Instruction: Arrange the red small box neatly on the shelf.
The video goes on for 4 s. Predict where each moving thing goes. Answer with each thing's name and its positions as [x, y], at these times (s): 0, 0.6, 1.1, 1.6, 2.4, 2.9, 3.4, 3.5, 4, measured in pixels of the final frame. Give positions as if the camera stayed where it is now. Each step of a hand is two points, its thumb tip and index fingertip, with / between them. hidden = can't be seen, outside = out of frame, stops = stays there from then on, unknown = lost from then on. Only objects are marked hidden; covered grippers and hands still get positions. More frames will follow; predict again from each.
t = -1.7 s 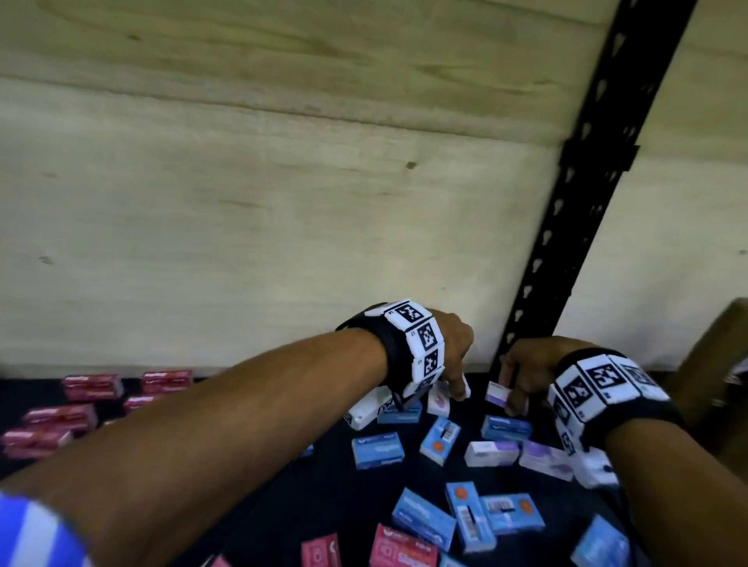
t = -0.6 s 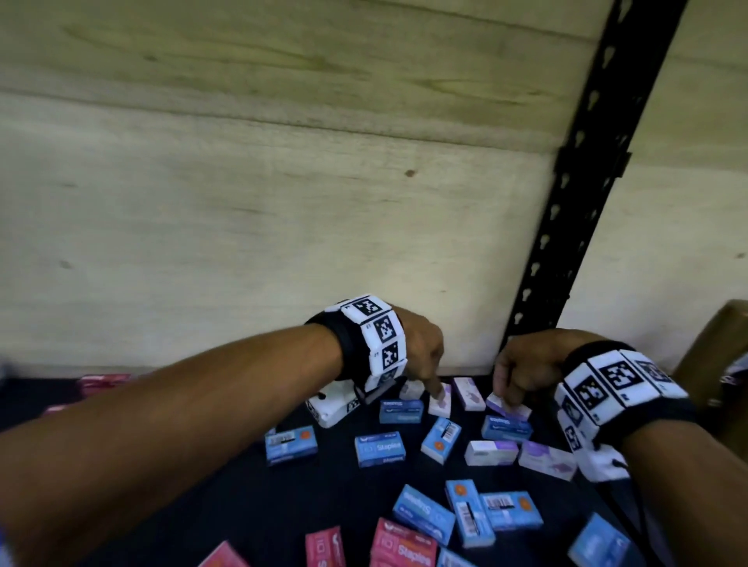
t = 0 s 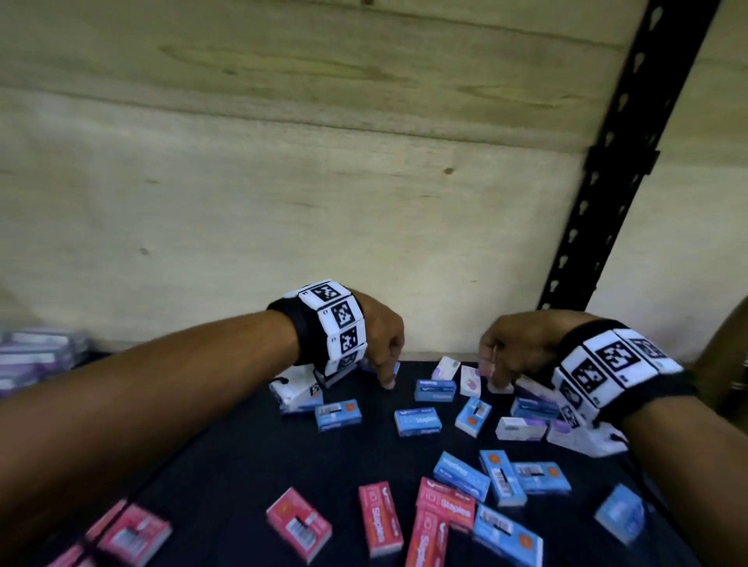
red staples box: [299, 524] [299, 524] [305, 522] [223, 489] [104, 440] [109, 438] [72, 464] stops
red staples box: [380, 518] [380, 518] [379, 507] [319, 429] [207, 421] [199, 422] hidden hidden hidden
red staples box: [72, 558] [72, 558] [72, 558] [72, 558] [72, 558] [72, 558] outside outside [86, 523]
red staples box: [132, 533] [132, 533] [132, 533] [132, 533] [132, 533] [132, 533] [128, 534] [125, 534] [148, 503]
left hand: [393, 384]/[385, 370] [266, 509]/[294, 478] [273, 552]/[311, 502] [189, 418]/[174, 430] [105, 418]/[108, 419] [106, 419]/[114, 412] outside/[35, 555] outside outside/[40, 551]
right hand: [495, 393]/[489, 379] [403, 510]/[393, 459] outside/[372, 496] [339, 469]/[296, 421] [225, 414]/[204, 412] [203, 426]/[201, 404] [130, 561]/[102, 493] outside/[89, 512] [168, 525]/[127, 502]

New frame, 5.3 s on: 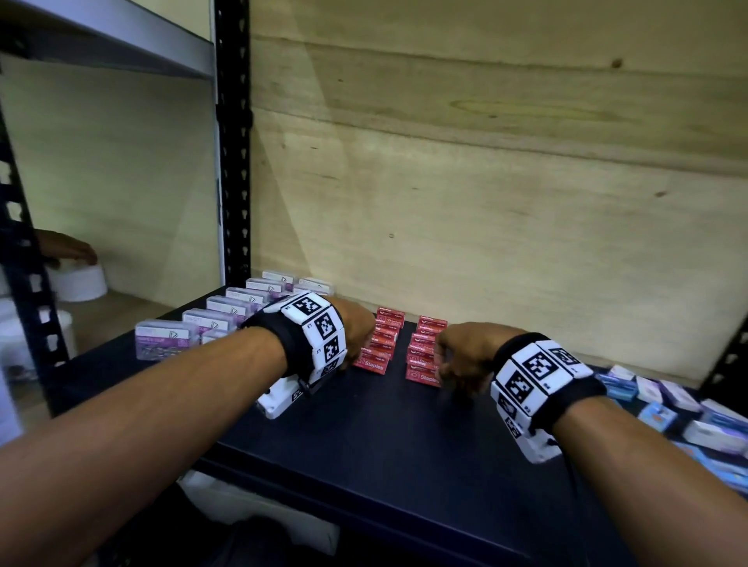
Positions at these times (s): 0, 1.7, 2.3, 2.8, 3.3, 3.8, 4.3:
red staples box: hidden [582, 461] [550, 448] [487, 426] [381, 386] [363, 378] [358, 376]
red staples box: hidden [636, 460] [604, 451] [532, 415] [442, 392] [417, 386] [421, 388]
left hand: [353, 345]/[362, 343] [578, 472]/[567, 466] [552, 468]/[554, 430] [475, 426]/[478, 412] [362, 386]/[362, 372] [351, 376]/[348, 360] [383, 348]/[372, 335]
right hand: [445, 371]/[442, 373] [650, 482]/[644, 453] [621, 467]/[615, 447] [555, 422]/[549, 426] [457, 397]/[452, 391] [423, 387]/[428, 377] [463, 390]/[466, 367]

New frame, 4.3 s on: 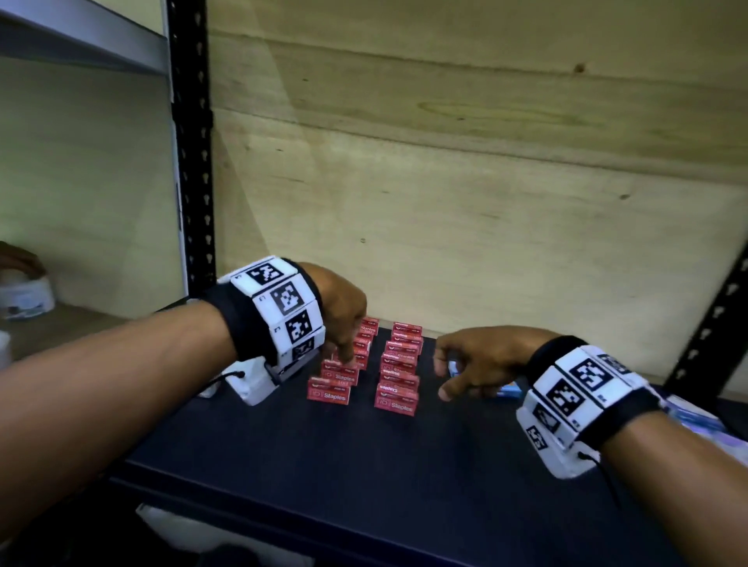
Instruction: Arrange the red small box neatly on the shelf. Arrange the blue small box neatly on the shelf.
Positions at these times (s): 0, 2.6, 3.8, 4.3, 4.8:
blue staples box: hidden [465, 345] [484, 351] [478, 349] hidden
blue staples box: hidden [507, 342] [515, 355] [519, 354] [521, 353]
left hand: [354, 361]/[343, 346] [461, 333]/[464, 331] [479, 353]/[475, 346] [473, 349]/[470, 339] [563, 385]/[536, 369]
right hand: [438, 400]/[441, 376] [514, 342]/[509, 336] [522, 359]/[514, 354] [527, 362]/[520, 350] [599, 382]/[586, 373]

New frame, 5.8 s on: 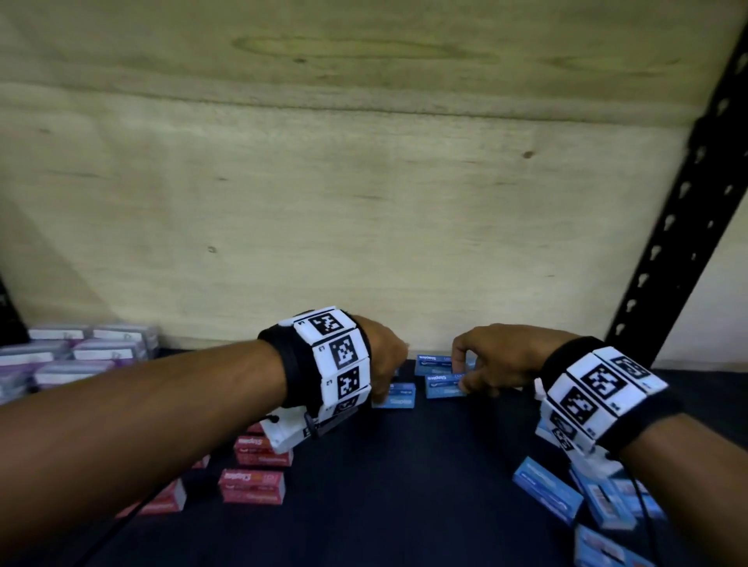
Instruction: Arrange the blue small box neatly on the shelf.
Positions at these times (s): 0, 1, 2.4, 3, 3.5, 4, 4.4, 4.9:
blue staples box: [547, 489] [547, 489] [491, 459] [379, 416] [372, 423] [386, 409] [400, 408] hidden
blue staples box: [485, 368] [478, 369] [494, 375] [466, 391] [456, 411] [445, 404] [453, 404] [453, 404]
blue staples box: [547, 429] [547, 429] [547, 429] [547, 429] [547, 429] [547, 429] [547, 429] [569, 420]
left hand: [388, 385]/[398, 377] [406, 381]/[388, 367] [474, 452]/[477, 427] [398, 405]/[412, 399] [374, 424]/[377, 400] [387, 404]/[387, 385] [458, 404]/[447, 379] [572, 440]/[545, 418]
right hand: [455, 387]/[460, 377] [485, 368]/[485, 360] [502, 387]/[496, 366] [466, 407]/[469, 394] [472, 419]/[465, 399] [457, 410]/[457, 388] [540, 414]/[542, 397] [606, 515]/[586, 456]

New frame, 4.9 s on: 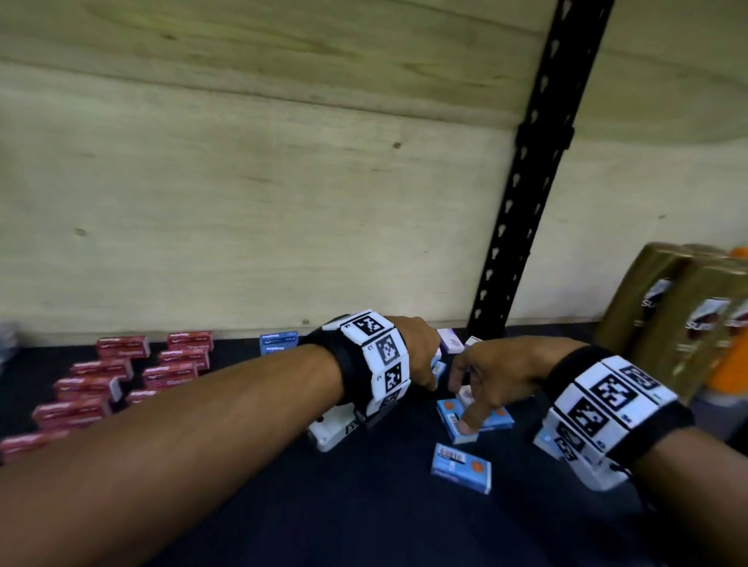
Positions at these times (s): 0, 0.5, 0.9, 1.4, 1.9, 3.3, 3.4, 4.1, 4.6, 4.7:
blue staples box: [438, 368] [433, 373] [415, 389] [329, 405] [269, 408] [276, 400] [276, 401] [287, 399] stops
blue staples box: [456, 420] [455, 420] [471, 387] [390, 407] [355, 400] [341, 391] stops
left hand: [438, 383]/[416, 366] [430, 389]/[420, 364] [403, 383]/[406, 379] [305, 396]/[319, 393] [251, 397]/[250, 397] [265, 392]/[251, 390] [266, 392]/[250, 388] [326, 383]/[318, 363] [455, 474]/[453, 436] [453, 479]/[455, 437]
right hand: [456, 433]/[449, 394] [463, 442]/[450, 401] [478, 404]/[466, 382] [382, 413]/[417, 401] [320, 398]/[386, 387] [327, 397]/[330, 386] [324, 399]/[328, 387] [442, 380]/[438, 361] [510, 434]/[494, 408] [507, 437]/[496, 409]

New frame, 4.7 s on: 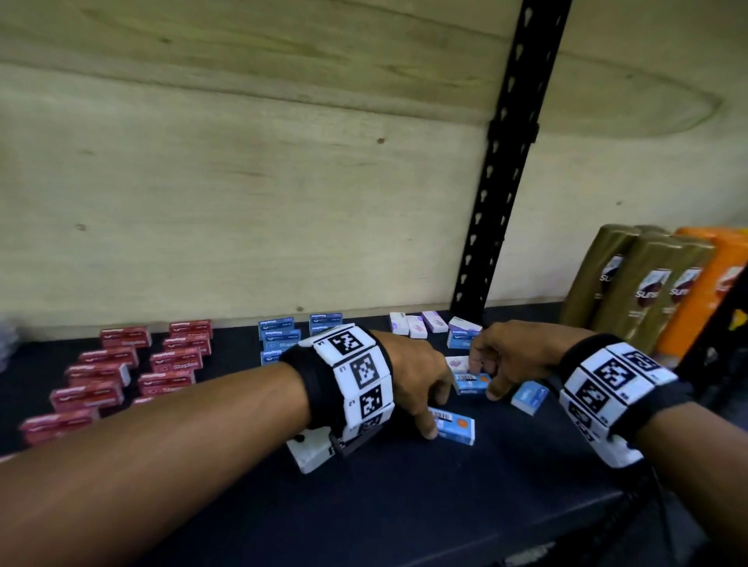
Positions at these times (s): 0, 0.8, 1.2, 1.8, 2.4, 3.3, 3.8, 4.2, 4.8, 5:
blue staples box: [451, 426] [424, 421] [335, 403] [292, 408] [281, 397] [288, 404] [287, 400] stops
blue staples box: [471, 383] [469, 392] [413, 382] [370, 377] [366, 381] [360, 393] [347, 390] stops
left hand: [442, 433]/[443, 401] [419, 426]/[454, 417] [335, 392]/[336, 395] [278, 401]/[286, 393] [281, 395]/[299, 374] [271, 411]/[255, 399] [270, 400]/[261, 389] [272, 404]/[255, 397] [356, 348]/[345, 330] [413, 331]/[404, 317]
right hand: [488, 399]/[478, 375] [484, 411]/[457, 375] [426, 385]/[425, 393] [377, 366]/[376, 370] [357, 384]/[364, 371] [377, 399]/[375, 379] [367, 385]/[368, 376] [364, 390]/[364, 374] [475, 328]/[465, 326] [485, 323]/[476, 317]

